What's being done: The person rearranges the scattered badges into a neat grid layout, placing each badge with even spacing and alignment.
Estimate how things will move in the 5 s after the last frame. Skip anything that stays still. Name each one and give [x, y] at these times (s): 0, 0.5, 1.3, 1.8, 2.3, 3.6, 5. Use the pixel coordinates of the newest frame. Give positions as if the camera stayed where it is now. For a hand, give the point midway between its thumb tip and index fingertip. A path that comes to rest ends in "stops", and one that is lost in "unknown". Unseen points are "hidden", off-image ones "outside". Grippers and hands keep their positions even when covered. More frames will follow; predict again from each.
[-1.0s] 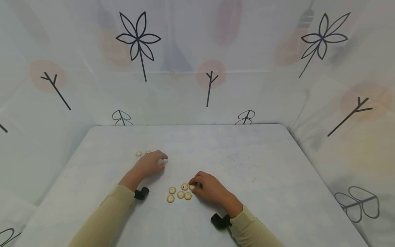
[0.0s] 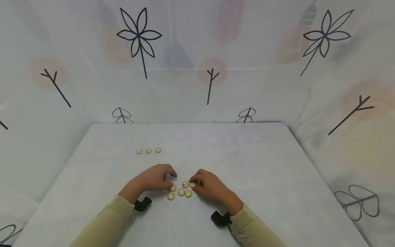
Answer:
round cream badge: [173, 187] [173, 188] [173, 187] [172, 184] [170, 180] [164, 167] [159, 158]
left hand: [180, 183] [179, 188] [180, 190] [179, 187] [178, 182] [170, 168] [164, 159]

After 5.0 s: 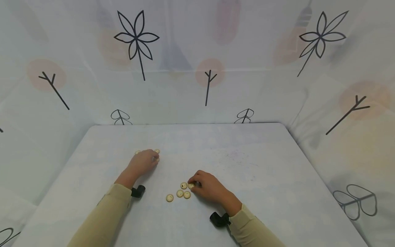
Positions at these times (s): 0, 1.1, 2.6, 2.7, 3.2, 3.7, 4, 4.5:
left hand: [163, 160] [163, 159] [176, 171] [178, 173] [183, 178] [187, 183] [189, 186] [190, 187]

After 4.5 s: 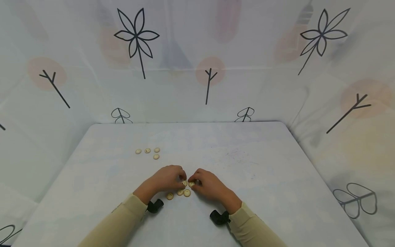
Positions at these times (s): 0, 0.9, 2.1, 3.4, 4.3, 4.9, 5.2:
round cream badge with dark mark: [185, 183] [182, 180] [171, 173] [157, 168] [149, 162] [147, 158] [147, 158]
left hand: [190, 185] [189, 182] [178, 175] [163, 170] [155, 163] [152, 158] [152, 158]

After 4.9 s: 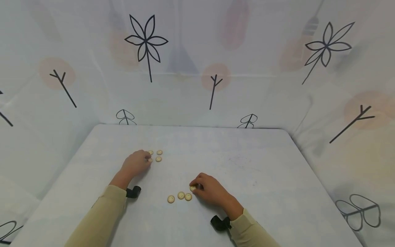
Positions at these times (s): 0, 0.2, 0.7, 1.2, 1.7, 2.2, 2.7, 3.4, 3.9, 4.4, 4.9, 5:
left hand: [155, 160] [154, 160] [154, 160] [154, 160] [157, 162] [161, 165] [167, 171] [176, 184] [178, 193] [179, 199] stops

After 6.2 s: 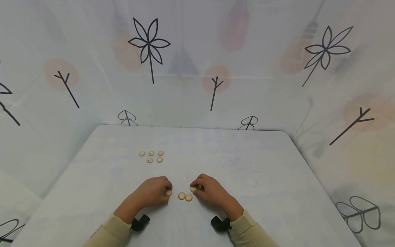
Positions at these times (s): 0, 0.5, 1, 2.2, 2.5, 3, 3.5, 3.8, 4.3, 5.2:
round cream badge: [169, 192] [163, 182] [157, 176] [144, 165] [142, 163] [141, 161] stops
left hand: [175, 196] [169, 185] [163, 178] [150, 167] [148, 165] [146, 162] [146, 160] [146, 160] [147, 162] [159, 175]

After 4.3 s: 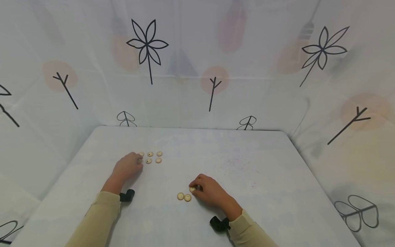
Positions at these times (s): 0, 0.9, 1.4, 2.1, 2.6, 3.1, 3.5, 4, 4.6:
left hand: [146, 162] [158, 176] [168, 182] [179, 191] [185, 196] [187, 199] [187, 200] [187, 199] [184, 195]

